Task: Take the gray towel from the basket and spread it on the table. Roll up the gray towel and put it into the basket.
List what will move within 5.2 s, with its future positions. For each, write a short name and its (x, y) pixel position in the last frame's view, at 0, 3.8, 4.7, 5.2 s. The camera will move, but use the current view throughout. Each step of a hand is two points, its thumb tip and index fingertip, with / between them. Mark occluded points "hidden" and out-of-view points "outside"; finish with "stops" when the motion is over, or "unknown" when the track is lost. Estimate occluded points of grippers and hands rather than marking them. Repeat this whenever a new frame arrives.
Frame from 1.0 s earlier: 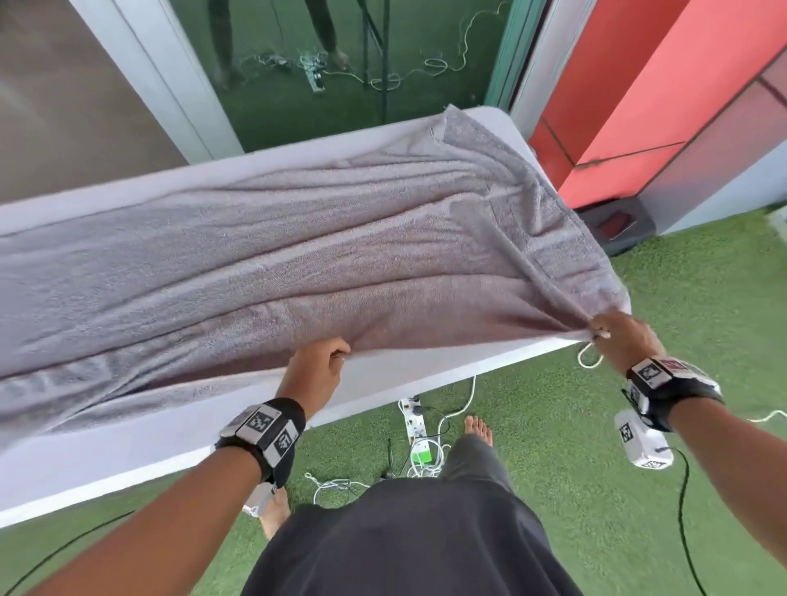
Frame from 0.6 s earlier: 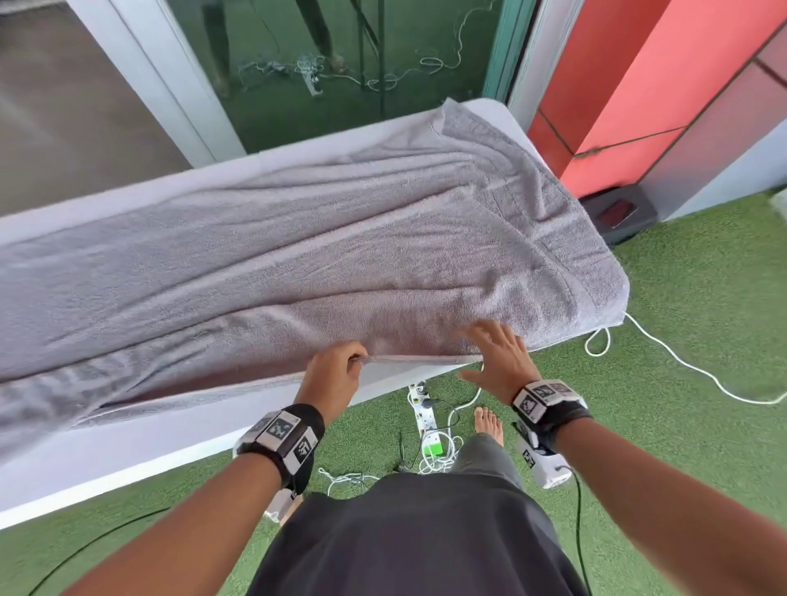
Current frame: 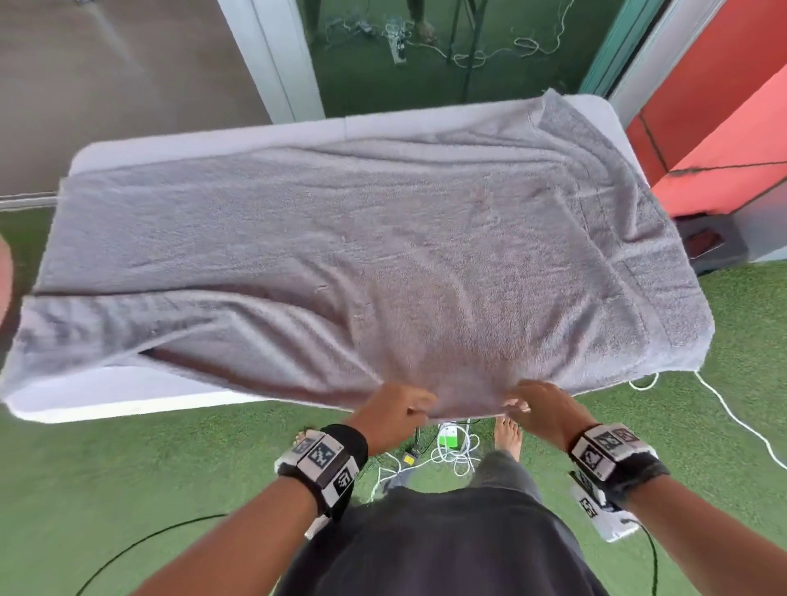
gray towel: (363, 264) (88, 188) (195, 166) (229, 190)

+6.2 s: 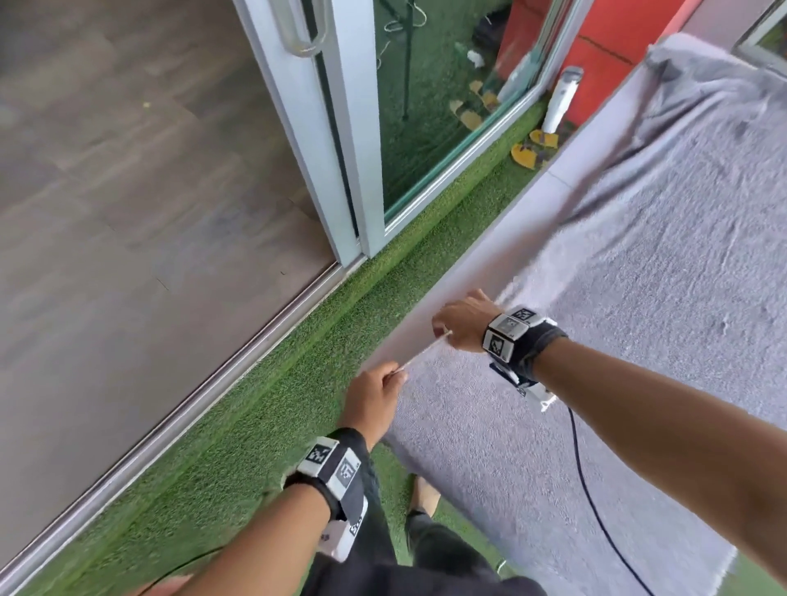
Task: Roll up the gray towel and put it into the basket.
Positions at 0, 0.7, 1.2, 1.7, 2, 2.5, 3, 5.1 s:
gray towel: (652, 270) (647, 263) (617, 278) stops
left hand: (402, 371)/(405, 383) (353, 350)/(356, 355) (324, 415)/(320, 413) unknown
right hand: (448, 335)/(434, 333) (469, 213)/(467, 221) (450, 308)/(440, 297) unknown

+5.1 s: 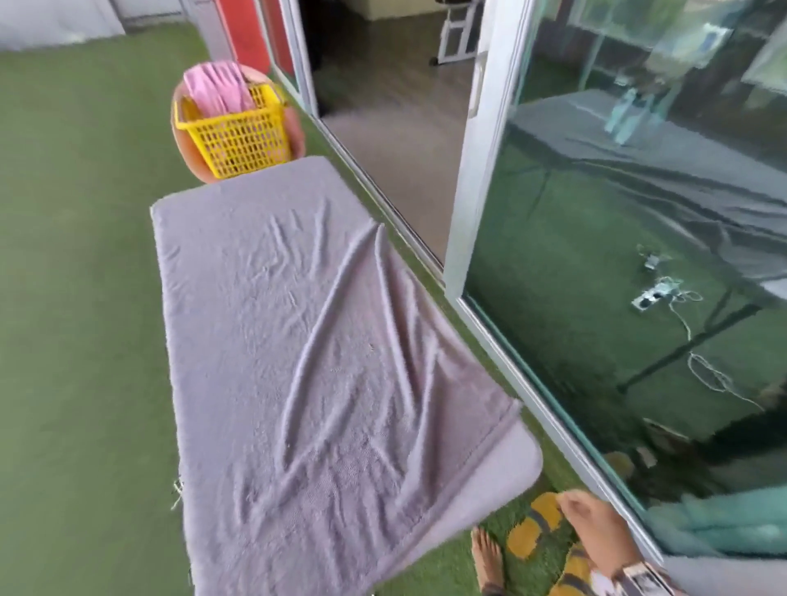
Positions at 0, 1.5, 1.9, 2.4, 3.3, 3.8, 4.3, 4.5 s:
gray towel: (307, 350) (315, 334) (320, 334) stops

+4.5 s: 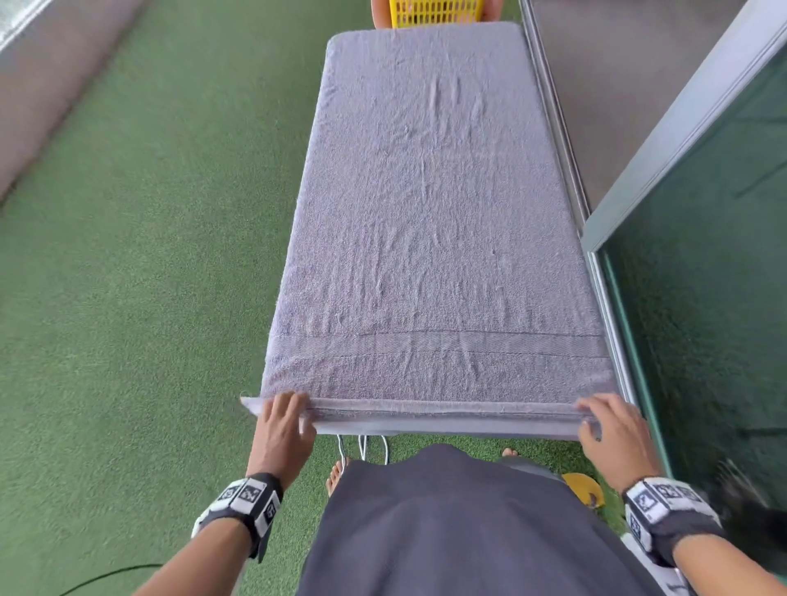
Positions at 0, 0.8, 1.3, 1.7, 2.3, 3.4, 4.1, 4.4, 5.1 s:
gray towel: (435, 215) (437, 215) (436, 214) (435, 216) (436, 211) (438, 208) (435, 191) (433, 188) (432, 175)
left hand: (303, 428)/(308, 408) (288, 399)/(297, 381) (295, 410)/(299, 392) (294, 406)/(299, 387) (294, 412)/(307, 392) (301, 385)/(306, 376) (300, 375)/(305, 359) (302, 388)/(312, 366) (306, 354)/(315, 348)
right hand: (589, 432)/(579, 414) (603, 393)/(597, 408) (595, 421)/(581, 402) (598, 414)/(585, 400) (584, 427)/(576, 410) (583, 387)/(576, 384) (578, 372)/(567, 361) (570, 388)/(559, 365) (567, 370)/(556, 351)

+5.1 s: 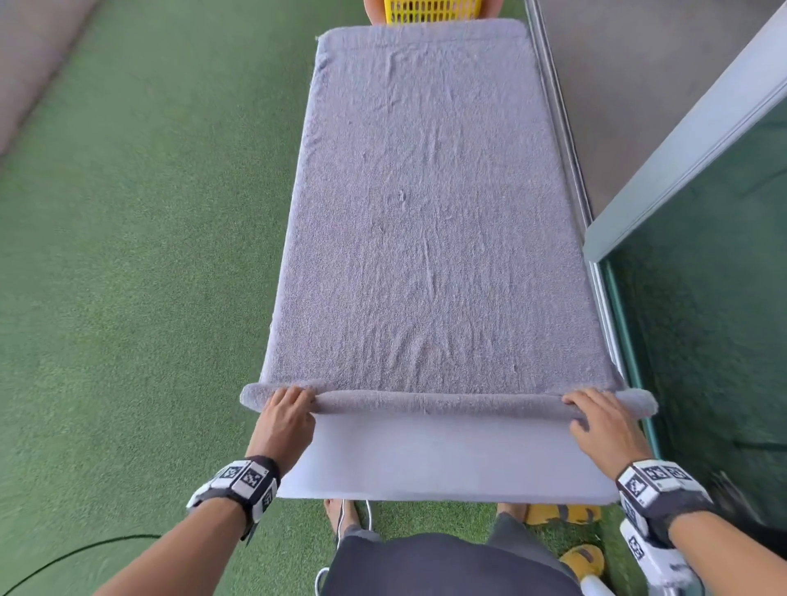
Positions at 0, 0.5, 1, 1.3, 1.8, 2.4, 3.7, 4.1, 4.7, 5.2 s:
gray towel: (435, 219) (435, 210) (436, 226) (437, 263) (435, 255) (437, 251) (436, 253) (437, 254) (437, 278) (440, 286)
left hand: (301, 419)/(311, 410) (311, 401)/(318, 381) (304, 435)/(316, 424) (294, 465)/(309, 459) (302, 479)/(312, 440) (289, 442)/(311, 429) (307, 445)/(320, 418) (306, 450)/(320, 419) (294, 490)/(318, 457) (298, 451)/(319, 428)
right hand: (578, 432)/(567, 410) (563, 408)/(555, 383) (566, 438)/(558, 423) (576, 479)/(563, 474) (571, 491)/(563, 455) (576, 446)/(562, 432) (566, 449)/(558, 424) (569, 449)/(558, 422) (571, 472)/(558, 448) (577, 464)/(567, 455)

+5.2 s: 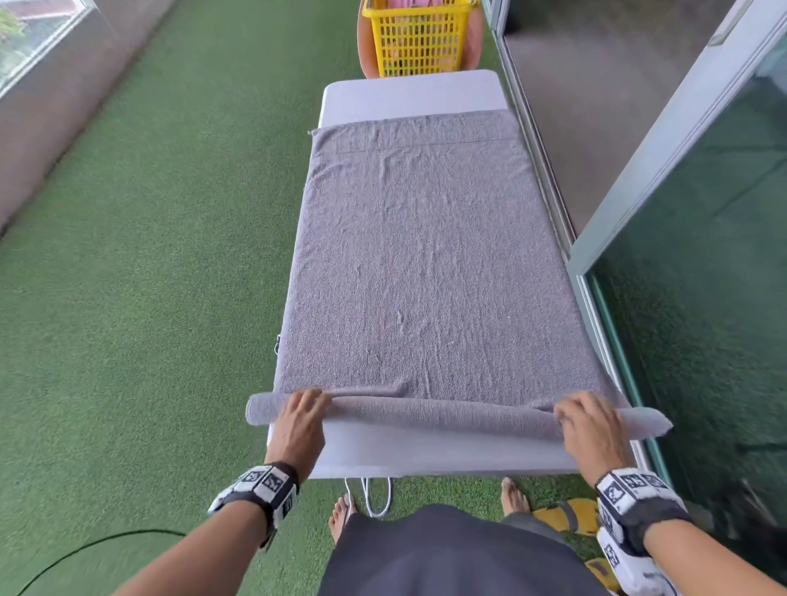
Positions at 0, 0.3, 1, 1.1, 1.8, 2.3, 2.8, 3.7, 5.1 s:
gray towel: (433, 273) (433, 280) (434, 276) (434, 272) (436, 276) (433, 265) (429, 272) (432, 277) (436, 310)
left hand: (308, 428)/(327, 406) (334, 476)/(335, 446) (328, 413)/(332, 388) (345, 419)/(333, 390) (339, 419)/(339, 403) (346, 375)/(350, 359) (316, 404)/(321, 393) (353, 368)/(350, 349) (348, 439)/(342, 401)
right hand: (567, 430)/(557, 421) (568, 473)/(556, 433) (565, 414)/(560, 400) (558, 417)/(562, 389) (552, 409)/(548, 393) (550, 369)/(540, 354) (516, 404)/(507, 378) (549, 365)/(544, 338) (543, 420)/(533, 380)

